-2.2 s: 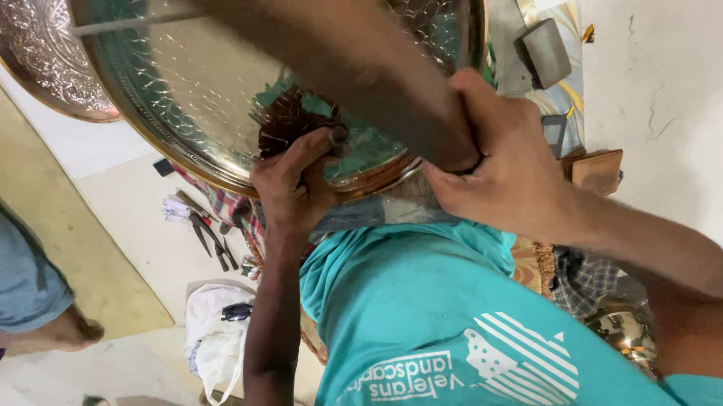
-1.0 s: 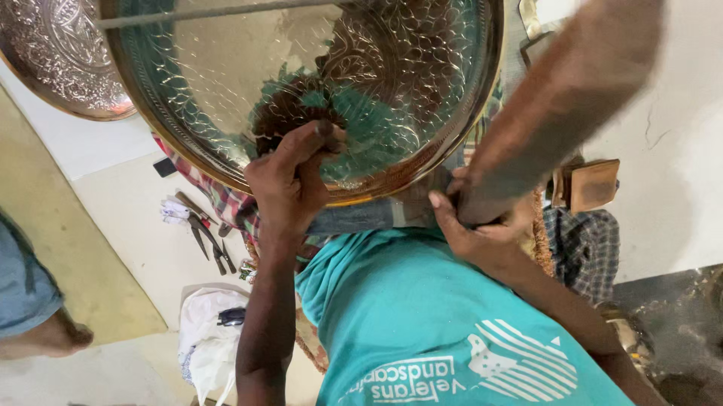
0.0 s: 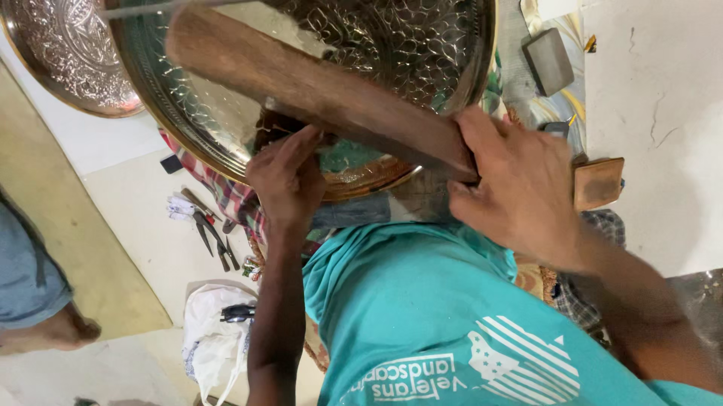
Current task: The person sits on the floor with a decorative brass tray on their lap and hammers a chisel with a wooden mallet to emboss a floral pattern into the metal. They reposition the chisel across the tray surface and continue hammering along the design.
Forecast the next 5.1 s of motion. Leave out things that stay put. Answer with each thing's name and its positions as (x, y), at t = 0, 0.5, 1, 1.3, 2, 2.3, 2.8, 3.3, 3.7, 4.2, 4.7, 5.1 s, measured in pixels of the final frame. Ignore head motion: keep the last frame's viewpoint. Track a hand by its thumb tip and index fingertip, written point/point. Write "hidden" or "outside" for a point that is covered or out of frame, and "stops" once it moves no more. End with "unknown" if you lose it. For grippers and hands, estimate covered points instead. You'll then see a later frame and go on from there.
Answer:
wooden mallet: (322, 96) (567, 111) (432, 98) (366, 92) (362, 117) (344, 84) (355, 90) (355, 73) (399, 74) (370, 74) (356, 127) (354, 82)
small metal chisel: (326, 123) (325, 124) (366, 144) (366, 147) (362, 164) (366, 154) (367, 152) (370, 156) (369, 156) (371, 150) stops
left hand: (304, 141)/(317, 127) (354, 161)/(339, 129) (352, 161)/(366, 138) (344, 158)/(359, 139) (332, 164)/(354, 149) (333, 167)/(358, 147) (337, 163)/(358, 143) (334, 170)/(359, 151) (333, 171)/(359, 149) (340, 159)/(364, 142) (342, 162)/(362, 151) (346, 161)/(365, 138)
right hand: (461, 188)/(469, 140) (433, 201)/(445, 191) (443, 193)/(466, 173) (456, 175)/(475, 134) (478, 193)/(474, 148) (475, 173)/(483, 138) (474, 181)/(481, 155) (470, 182)/(487, 144) (459, 167)/(475, 138) (471, 177)/(485, 148) (476, 189)/(471, 137) (481, 186)/(492, 132)

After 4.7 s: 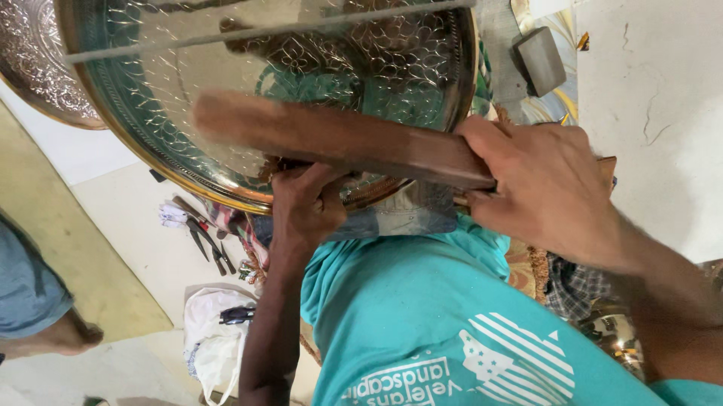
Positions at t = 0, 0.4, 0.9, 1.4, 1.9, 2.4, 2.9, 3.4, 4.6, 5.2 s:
wooden mallet: (345, 139) (339, 93) (354, 138) (394, 88) (452, 67) (306, 95) (356, 57) (347, 123) (323, 71) (355, 126)
left hand: (333, 172)/(352, 162) (336, 171)/(354, 150) (334, 179)/(356, 163) (335, 162)/(357, 142) (344, 163)/(358, 150) (349, 162)/(362, 151) (349, 168)/(363, 145) (344, 169)/(360, 151) (343, 171)/(361, 147) (335, 175)/(355, 157)
right hand: (469, 197)/(461, 146) (473, 194)/(482, 140) (482, 203)/(484, 154) (442, 195)/(464, 166) (459, 163)/(485, 126) (462, 175)/(452, 120) (470, 161)/(475, 116) (500, 180)/(489, 135) (490, 172)/(494, 131) (497, 188)/(488, 137)

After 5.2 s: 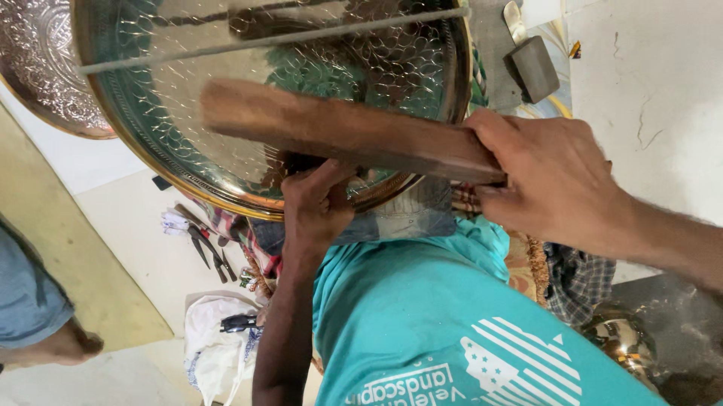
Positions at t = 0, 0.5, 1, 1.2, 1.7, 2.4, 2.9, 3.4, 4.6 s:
wooden mallet: (352, 132) (370, 145) (405, 114) (393, 106) (322, 117) (319, 114) (353, 138) (361, 133) (334, 107)
small metal chisel: hidden hidden (325, 158) (357, 162) hidden hidden hidden hidden (358, 166)
left hand: (333, 180)/(352, 162) (339, 183)/(354, 169) (309, 163)/(324, 150) (333, 169)/(353, 153) (330, 170)/(351, 162) (330, 181)/(351, 163) (330, 182)/(352, 159) (328, 189)/(356, 159) (330, 176)/(351, 162)
right hand: (491, 191)/(481, 141) (491, 200)/(490, 151) (454, 220)/(469, 181) (442, 220)/(467, 184) (475, 202)/(474, 150) (465, 200)/(465, 150) (486, 206)/(480, 154) (479, 202)/(482, 157) (472, 199)/(486, 163)

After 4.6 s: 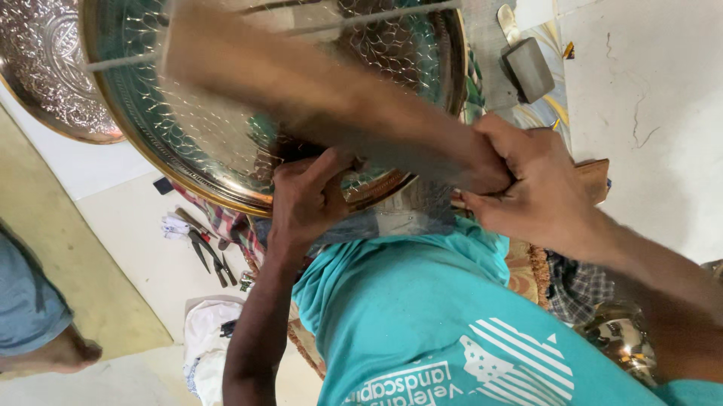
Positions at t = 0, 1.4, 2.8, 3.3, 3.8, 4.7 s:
wooden mallet: (333, 104) (360, 78) (346, 118) (349, 132) (389, 97) (309, 98)
left hand: (330, 174)/(351, 160) (328, 161)/(344, 147) (322, 176)/(346, 157) (324, 180)/(348, 159) (326, 180)/(348, 146) (319, 168)/(340, 153)
right hand: (471, 193)/(484, 156) (444, 182)/(463, 138) (467, 192)/(471, 145) (460, 200)/(464, 153) (456, 199)/(469, 159) (458, 181)/(458, 130)

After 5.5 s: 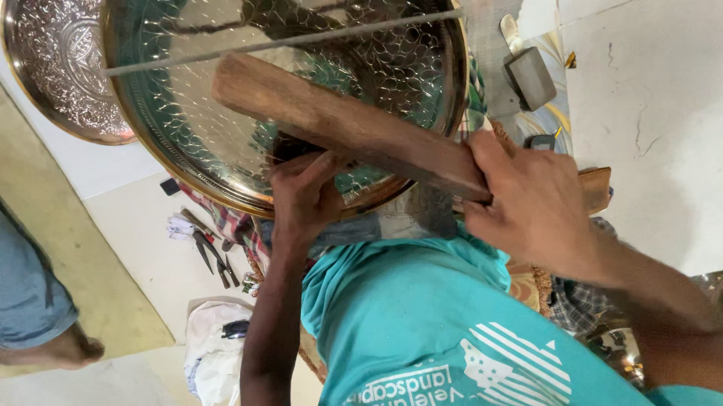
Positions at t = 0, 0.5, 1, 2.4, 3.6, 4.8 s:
wooden mallet: (350, 126) (346, 136) (385, 106) (360, 134) (406, 143) (405, 128)
left hand: (323, 177)/(347, 156) (320, 175)/(340, 160) (328, 151)/(341, 141) (307, 166)/(321, 160) (299, 164)/(328, 149) (308, 177)/(331, 157)
right hand: (470, 207)/(476, 150) (471, 202)/(473, 153) (427, 209)/(438, 179) (487, 191)/(487, 149) (495, 193)/(508, 161) (480, 186)/(490, 157)

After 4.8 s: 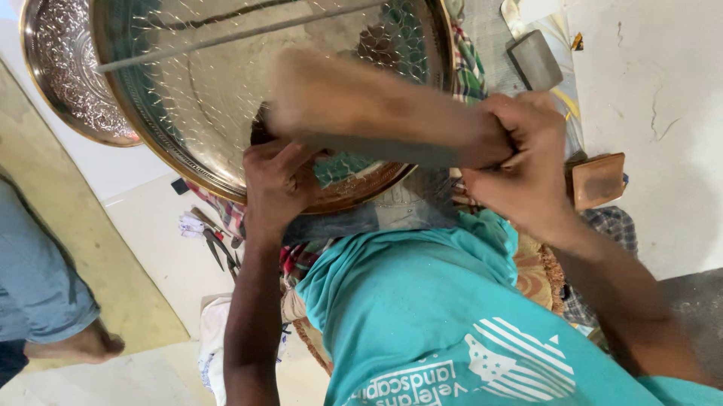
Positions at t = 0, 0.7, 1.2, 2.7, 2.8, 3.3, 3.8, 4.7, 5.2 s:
wooden mallet: (390, 113) (391, 119) (377, 110) (361, 62) (413, 26) (471, 5) (412, 42) (432, 46) (442, 50)
small metal chisel: hidden hidden (337, 140) (341, 111) (352, 104) (362, 99) (360, 104) (366, 109) (377, 108)
left hand: (303, 166)/(323, 145) (305, 158)/(320, 145) (312, 158)/(331, 132) (336, 126)/(341, 93) (337, 129)/(338, 95) (364, 138)/(349, 92) (336, 131)/(346, 94) (325, 136)/(352, 97) (327, 131)/(364, 99)
right hand: (466, 167)/(473, 138) (458, 175)/(474, 144) (476, 165)/(487, 139) (459, 148)/(474, 105) (450, 138)/(469, 100) (422, 152)/(433, 94) (465, 162)/(480, 105) (451, 164)/(469, 116) (456, 173)/(475, 133)

